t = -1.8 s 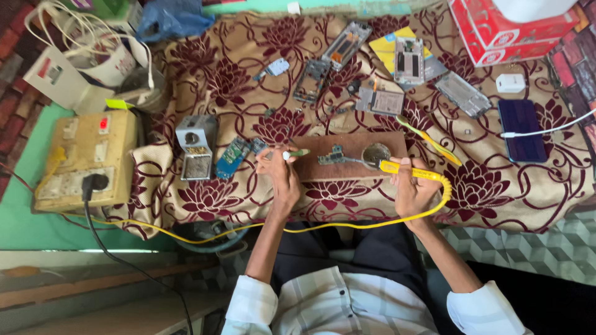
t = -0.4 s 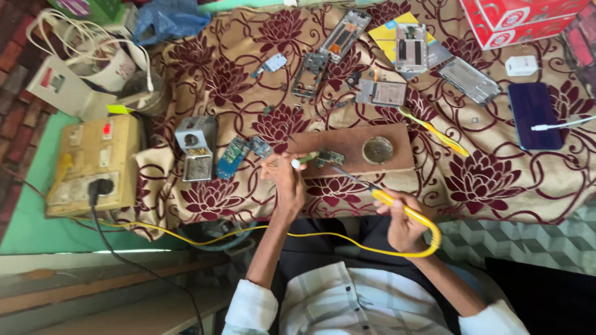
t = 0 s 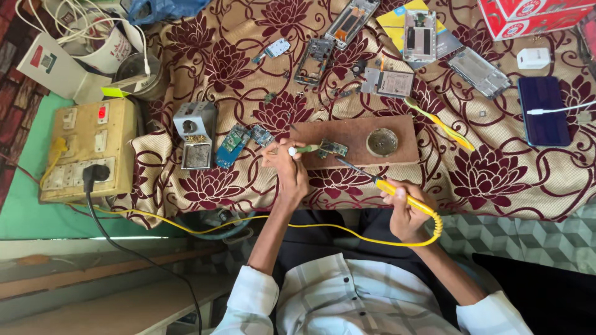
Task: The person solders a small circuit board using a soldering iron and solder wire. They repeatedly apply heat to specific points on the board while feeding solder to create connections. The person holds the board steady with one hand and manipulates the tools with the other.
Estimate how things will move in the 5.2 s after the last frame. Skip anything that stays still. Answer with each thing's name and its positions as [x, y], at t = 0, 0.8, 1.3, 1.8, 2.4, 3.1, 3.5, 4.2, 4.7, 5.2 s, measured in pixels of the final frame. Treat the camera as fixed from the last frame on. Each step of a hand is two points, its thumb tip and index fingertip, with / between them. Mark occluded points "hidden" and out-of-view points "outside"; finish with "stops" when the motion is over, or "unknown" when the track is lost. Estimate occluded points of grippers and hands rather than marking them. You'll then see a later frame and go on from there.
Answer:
yellow soldering iron: [388, 188] [392, 185] [424, 182] [437, 151] [388, 191] [394, 184] [422, 167] [409, 167] [402, 173] [398, 171]
green screwdriver with white cap: [304, 150] [299, 155] [301, 158] [298, 158] [304, 159] [310, 160] [308, 165] [304, 162] stops
left hand: [295, 158]/[302, 148] [292, 154]/[297, 151] [294, 158]/[298, 154] [291, 160]/[295, 153] [296, 168]/[300, 157] [305, 161]/[305, 158] [302, 170]/[304, 161] [298, 167]/[301, 159] [295, 158]/[300, 155] [296, 159]/[301, 155]
right hand: [400, 189]/[391, 181] [404, 186]/[395, 180] [444, 184]/[431, 179] [448, 145]/[436, 147] [401, 197]/[395, 186] [401, 196]/[405, 181] [446, 170]/[429, 163] [433, 171]/[413, 160] [423, 172]/[405, 166] [417, 173]/[402, 167]

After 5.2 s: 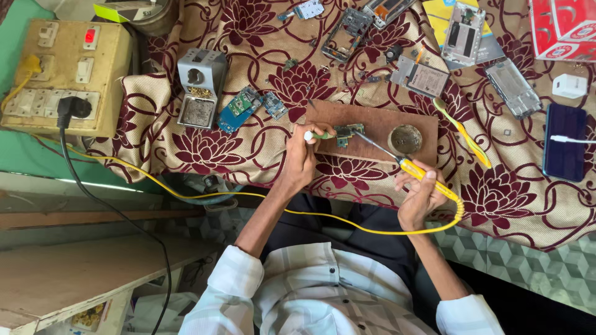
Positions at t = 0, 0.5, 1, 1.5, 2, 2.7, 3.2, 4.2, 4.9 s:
yellow soldering iron: [412, 168] [412, 170] [419, 173] [415, 171] [414, 173] [418, 158] [409, 145] [405, 151] [399, 194]
green screwdriver with white cap: [319, 136] [314, 134] [322, 137] [323, 144] [323, 143] [327, 145] [324, 150] [320, 143] [319, 141]
left hand: [311, 135]/[319, 132] [307, 130]/[316, 130] [312, 142]/[322, 135] [314, 142]/[321, 139] [313, 143]/[321, 139] [320, 151]/[330, 142] [322, 146]/[328, 146] [318, 140]/[326, 136] [317, 140]/[324, 138]
right hand: [432, 175]/[416, 165] [433, 175]/[417, 165] [442, 183]/[423, 169] [433, 175]/[416, 164] [434, 179]/[416, 168] [435, 156]/[419, 156] [417, 143]/[409, 146] [402, 143]/[406, 151] [407, 194]/[406, 189]

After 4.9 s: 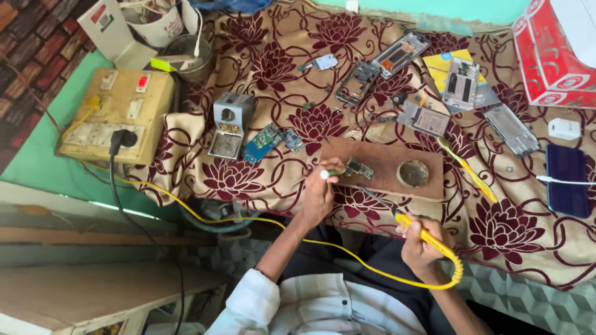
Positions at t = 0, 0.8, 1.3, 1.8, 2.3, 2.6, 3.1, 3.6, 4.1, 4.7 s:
yellow soldering iron: [407, 222] [412, 208] [413, 224] [418, 216] [424, 212] [431, 208] [427, 208] [425, 212] [420, 208] [410, 187]
left hand: [332, 171]/[338, 170] [328, 172]/[339, 161] [331, 168]/[348, 158] [326, 175]/[342, 165] [332, 170]/[340, 166] [329, 173]/[339, 169] [332, 174]/[337, 171] [329, 180]/[337, 173] stops
right hand: [415, 222]/[414, 218] [415, 209]/[417, 206] [420, 224]/[419, 217] [423, 221]/[426, 213] [436, 220]/[429, 206] [450, 214]/[434, 203] [446, 212]/[428, 204] [438, 212]/[426, 206] [434, 208]/[423, 203] [420, 178]/[420, 186]

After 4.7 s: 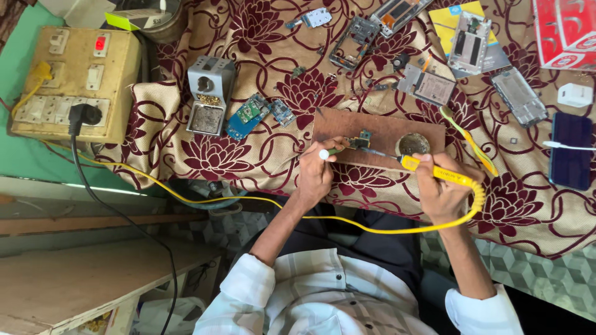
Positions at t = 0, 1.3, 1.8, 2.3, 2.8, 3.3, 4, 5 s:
yellow soldering iron: [413, 165] [471, 187] [469, 178] [466, 182] [424, 183] [419, 182] [422, 170] [430, 153]
left hand: [325, 159]/[335, 151] [320, 149]/[330, 145] [319, 147]/[330, 141] [318, 147]/[330, 141] [321, 153]/[332, 144] [323, 150]/[333, 142] stops
right hand: [426, 155]/[425, 163] [496, 186]/[478, 191] [490, 175]/[479, 185] [484, 188]/[474, 180] [437, 190]/[429, 178] [434, 186]/[421, 176] [434, 169]/[424, 164] [444, 149]/[430, 146]

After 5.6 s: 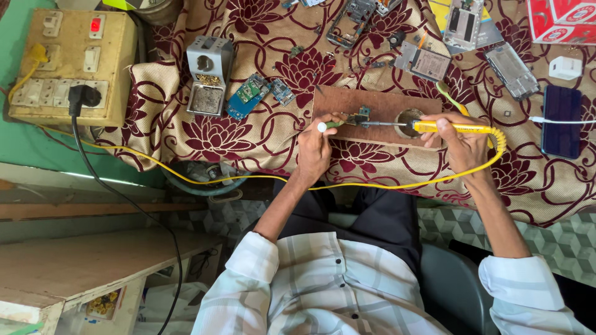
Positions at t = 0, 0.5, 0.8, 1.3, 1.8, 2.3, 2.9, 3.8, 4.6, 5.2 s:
yellow soldering iron: [426, 127] [421, 125] [411, 118] [406, 110] [416, 131] [476, 149] [467, 152] [424, 168] [423, 172] [419, 168]
green screwdriver with white cap: [331, 125] [331, 127] [331, 129] [331, 130] [326, 126] [326, 132] [332, 127] [323, 136] stops
left hand: [324, 125]/[333, 117] [325, 127]/[334, 118] [324, 130]/[332, 122] [325, 133]/[333, 122] [319, 130]/[330, 118] [315, 137]/[328, 121] [322, 137]/[331, 127] [316, 137]/[324, 128] stops
right hand: [441, 120]/[426, 119] [431, 119]/[419, 118] [418, 109]/[411, 112] [408, 98]/[406, 111] [425, 122]/[417, 125] [492, 137]/[478, 144] [489, 150]/[473, 145] [438, 171]/[426, 159] [444, 172]/[427, 163] [431, 168]/[421, 163]

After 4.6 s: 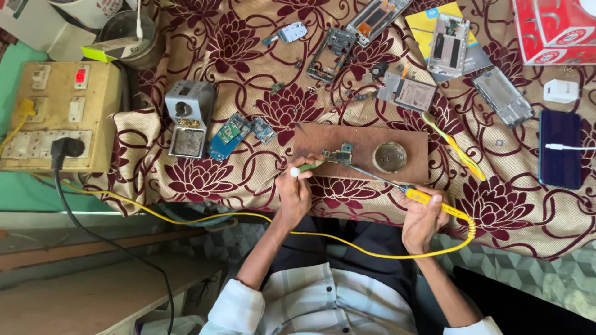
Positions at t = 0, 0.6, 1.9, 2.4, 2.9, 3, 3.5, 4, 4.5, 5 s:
yellow soldering iron: [419, 196] [414, 194] [408, 189] [393, 170] [460, 186] [472, 187] [441, 171] [439, 194] [411, 199] [412, 195]
right hand: [441, 197]/[423, 187] [427, 194]/[417, 188] [419, 184]/[412, 183] [396, 161]/[400, 172] [485, 177]/[469, 181] [499, 178]/[480, 186] [454, 164]/[445, 170] [454, 209]/[446, 190] [426, 204]/[411, 189] [429, 203]/[413, 188]

